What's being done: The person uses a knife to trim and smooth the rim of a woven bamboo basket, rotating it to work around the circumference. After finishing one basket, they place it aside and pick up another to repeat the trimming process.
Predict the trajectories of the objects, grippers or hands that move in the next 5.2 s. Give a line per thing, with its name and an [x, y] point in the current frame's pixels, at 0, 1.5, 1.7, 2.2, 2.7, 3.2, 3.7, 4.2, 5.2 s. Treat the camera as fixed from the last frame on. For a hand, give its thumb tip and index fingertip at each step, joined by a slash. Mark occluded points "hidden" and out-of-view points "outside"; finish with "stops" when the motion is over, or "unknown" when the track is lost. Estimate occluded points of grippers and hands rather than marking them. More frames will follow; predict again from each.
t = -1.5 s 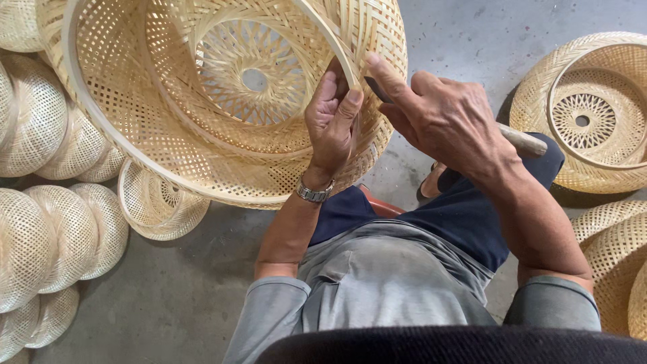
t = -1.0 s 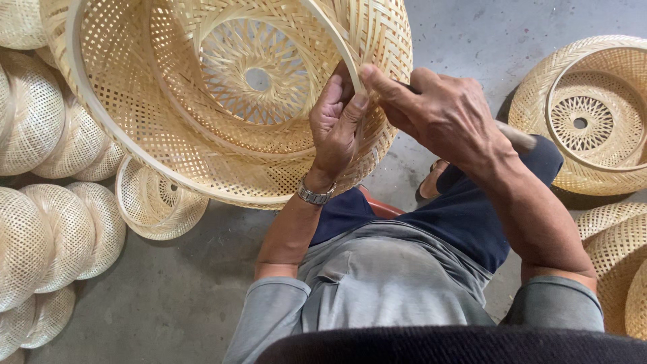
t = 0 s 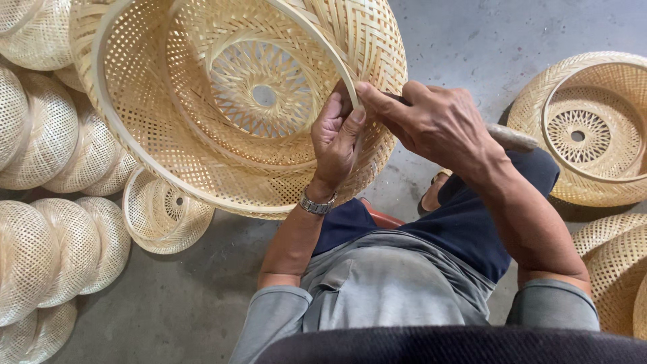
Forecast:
large woven bamboo basket: [240, 96] [225, 86] [220, 87] [182, 111] [159, 140] [143, 146] [148, 136] [150, 134] [153, 133]
wooden-handled knife: [460, 119] [406, 198] [405, 198] [387, 178] [370, 153] [339, 141] [355, 119] [358, 125] [357, 115]
left hand: [356, 109]/[352, 75] outside outside [162, 82]/[122, 59] [215, 82]/[200, 70] [213, 93]/[185, 65] [226, 89]/[192, 57] [222, 85]/[197, 59] [222, 100]/[202, 80]
right hand: [378, 120]/[363, 88] [402, 154]/[390, 156] [401, 158]/[389, 160] [343, 160]/[369, 92] [334, 134]/[331, 103] [305, 124]/[282, 94] [319, 107]/[340, 111] [323, 118]/[335, 121] [326, 99]/[335, 124]

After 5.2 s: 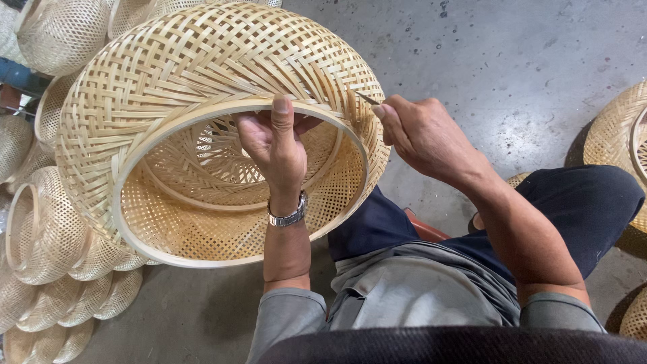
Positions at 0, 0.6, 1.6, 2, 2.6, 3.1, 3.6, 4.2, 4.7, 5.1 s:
large woven bamboo basket: [222, 131] [217, 131] [222, 130] [221, 131] [220, 131] [225, 131] [222, 133] [229, 129] [233, 129] [240, 129]
wooden-handled knife: [409, 123] [423, 135] [395, 129] [405, 149] [402, 147] [370, 103] [402, 110] [446, 120] [432, 116] [396, 101]
left hand: [282, 105]/[267, 87] [269, 101]/[256, 86] [292, 99]/[275, 80] [295, 100]/[270, 71] [299, 98]/[278, 70] [274, 108]/[264, 96] [275, 102]/[274, 129] [306, 94]/[288, 73] [310, 95]/[293, 71] [330, 98]/[298, 78]
right hand: [379, 107]/[387, 131] [363, 138]/[356, 88] [364, 111]/[373, 122] [364, 103]/[373, 127] [367, 96]/[369, 124] [349, 97]/[358, 110] [355, 135]/[346, 77] [368, 111]/[385, 103] [364, 100]/[384, 107] [378, 82]/[392, 110]

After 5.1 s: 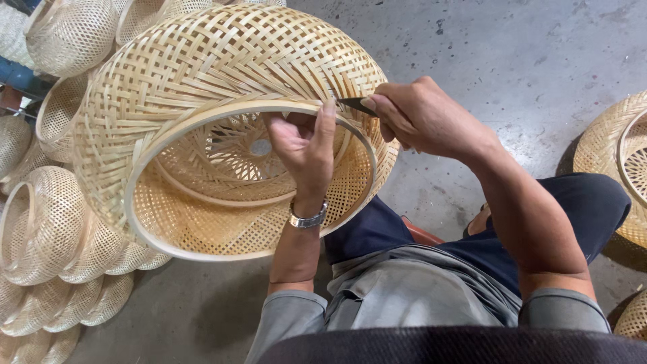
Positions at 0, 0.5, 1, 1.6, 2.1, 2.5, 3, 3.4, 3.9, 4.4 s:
large woven bamboo basket: [236, 129] [284, 104] stops
wooden-handled knife: [389, 116] hidden hidden [479, 72] [480, 120] [466, 133] [458, 141] [455, 147] [452, 149] [454, 158]
left hand: [327, 107]/[297, 85] [373, 116]/[337, 83] [381, 114]/[356, 81] [394, 113]/[370, 81] [393, 111]/[369, 79] [394, 110]/[372, 76] [396, 115]/[373, 80] stops
right hand: [374, 96]/[384, 124] [400, 132]/[419, 58] [424, 121]/[443, 63] [408, 124]/[387, 92] [428, 123]/[412, 85] [428, 135]/[407, 81] [423, 141]/[405, 84] [424, 142]/[411, 77] [419, 148]/[403, 83] [422, 162]/[404, 93]

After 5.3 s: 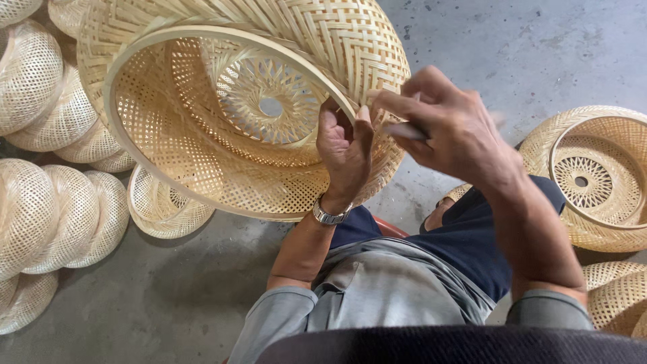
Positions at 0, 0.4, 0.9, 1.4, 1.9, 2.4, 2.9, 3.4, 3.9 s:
large woven bamboo basket: [244, 98] [240, 98] [241, 98] [240, 100] [240, 108] [241, 108] [236, 100] [233, 95] [209, 91]
wooden-handled knife: [440, 127] [455, 82] [460, 74] [446, 65] [444, 61] [446, 63] [444, 122] [418, 113] [393, 105]
left hand: [363, 112]/[353, 92] [364, 115]/[352, 91] [368, 119]/[353, 93] [363, 112]/[352, 92] [367, 114]/[354, 90] [368, 113]/[355, 91] [355, 112]/[349, 92] [270, 26]/[270, 25] [250, 40]/[253, 40]
right hand: [386, 134]/[376, 100] [394, 109]/[357, 97] [399, 98]/[358, 99] [384, 123]/[354, 83] [388, 118]/[351, 88] [385, 119]/[359, 92] [377, 96]/[396, 16] [395, 67]/[411, 15] [353, 99]/[377, 48]

